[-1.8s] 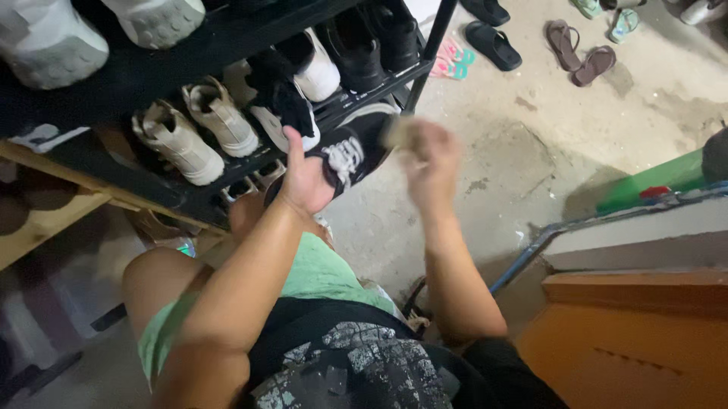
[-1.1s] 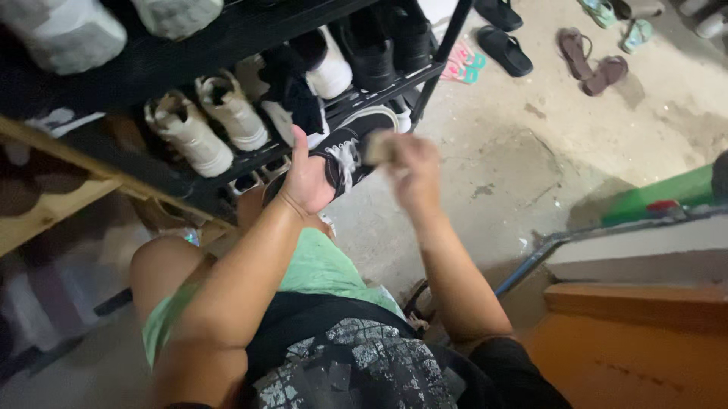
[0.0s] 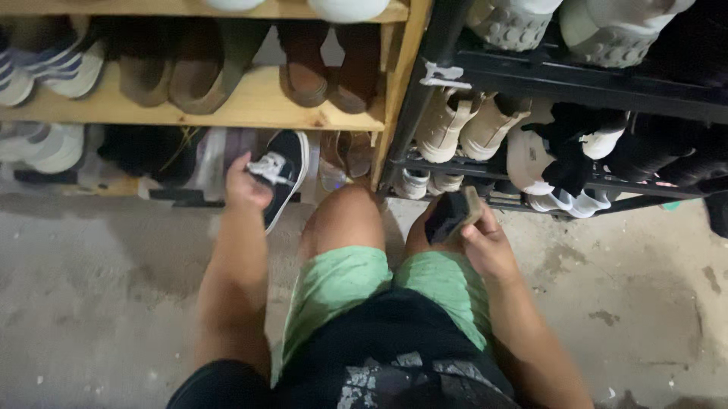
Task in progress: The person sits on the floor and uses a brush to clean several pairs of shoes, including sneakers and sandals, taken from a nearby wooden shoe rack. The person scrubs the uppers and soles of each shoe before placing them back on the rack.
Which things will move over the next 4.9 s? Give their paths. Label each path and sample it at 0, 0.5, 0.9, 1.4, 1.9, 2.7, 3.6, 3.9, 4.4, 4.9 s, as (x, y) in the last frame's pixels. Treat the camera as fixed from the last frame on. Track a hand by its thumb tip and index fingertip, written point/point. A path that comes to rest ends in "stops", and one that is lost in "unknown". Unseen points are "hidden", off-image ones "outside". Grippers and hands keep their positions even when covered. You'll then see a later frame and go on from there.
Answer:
black canvas sneaker with white laces: (276, 174) (301, 159) (295, 165) (249, 150) stops
black canvas sneaker with white laces: (461, 372) (461, 372) (461, 372) (461, 372) (461, 372) (458, 369) (272, 207) (152, 237) (179, 245) (175, 264)
wooden shoe brush with black bristles: (454, 215) (418, 224) (416, 230) (493, 192) (474, 286) (438, 357) (299, 290) (197, 240) (235, 206) (193, 226)
left hand: (246, 155)/(254, 156) (259, 115)/(276, 103) (262, 110)/(282, 101) (309, 145)/(314, 143) (441, 217)/(448, 214) (453, 216)/(458, 206) (294, 190)/(310, 222) (156, 221)/(196, 220) (188, 235)/(204, 226) (193, 265)/(203, 270)
right hand: (462, 231)/(458, 197) (436, 235)/(435, 204) (433, 238)/(424, 210) (510, 209)/(500, 186) (491, 283)/(480, 281) (431, 364)/(443, 366) (290, 284)/(288, 267) (217, 288)/(192, 275) (233, 223)/(236, 188) (203, 253)/(202, 212)

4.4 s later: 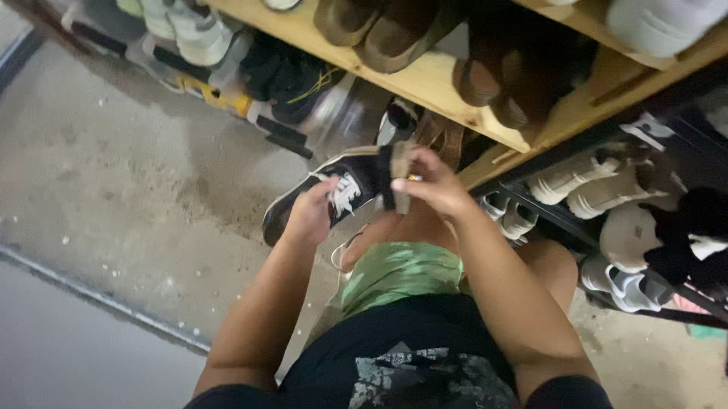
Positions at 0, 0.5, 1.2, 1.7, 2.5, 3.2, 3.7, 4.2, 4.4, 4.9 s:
black canvas sneaker with white laces: (336, 191) (315, 204) (311, 167) (316, 157) (351, 171) (361, 163) (333, 193) (334, 198) (329, 175) (343, 161)
wooden shoe brush with black bristles: (395, 177) (349, 179) (362, 190) (366, 202) (440, 133) (360, 173) (412, 138) (410, 145) (324, 212) (390, 116)
left hand: (331, 184)/(343, 181) (313, 211)/(318, 218) (316, 192)/(306, 181) (314, 173)/(302, 157) (294, 137)/(352, 134) (282, 148)/(355, 149) (354, 202)/(361, 180) (364, 211)/(361, 186) (353, 203)/(355, 189) (297, 153)/(321, 139)
right hand: (392, 192)/(397, 162) (349, 206)/(358, 171) (363, 216)/(377, 171) (370, 222)/(384, 177) (433, 165)/(452, 123) (379, 178)/(368, 153) (416, 165)/(411, 144) (413, 158)/(413, 130) (361, 194)/(340, 176) (383, 146)/(410, 105)

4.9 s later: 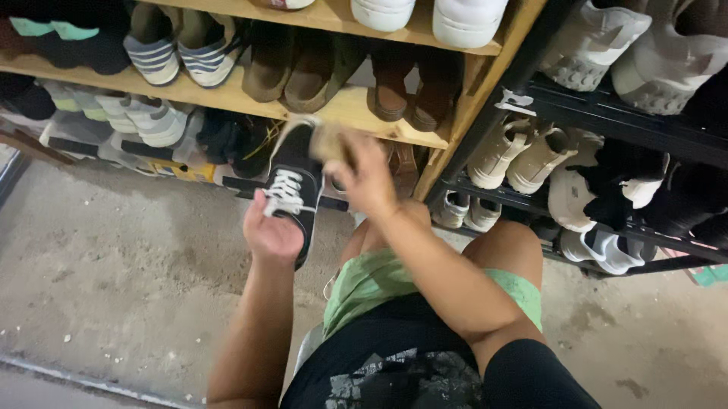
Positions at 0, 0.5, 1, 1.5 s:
black canvas sneaker with white laces: (291, 191) (313, 206) (254, 154) (311, 198)
wooden shoe brush with black bristles: (328, 145) (340, 104) (295, 230) (369, 194)
left hand: (256, 193)/(276, 177) (271, 200)/(291, 190) (222, 170)/(239, 160) (297, 184)/(309, 180)
right hand: (329, 171)/(341, 133) (338, 134)/(352, 94) (311, 239)/(300, 206) (377, 194)/(378, 177)

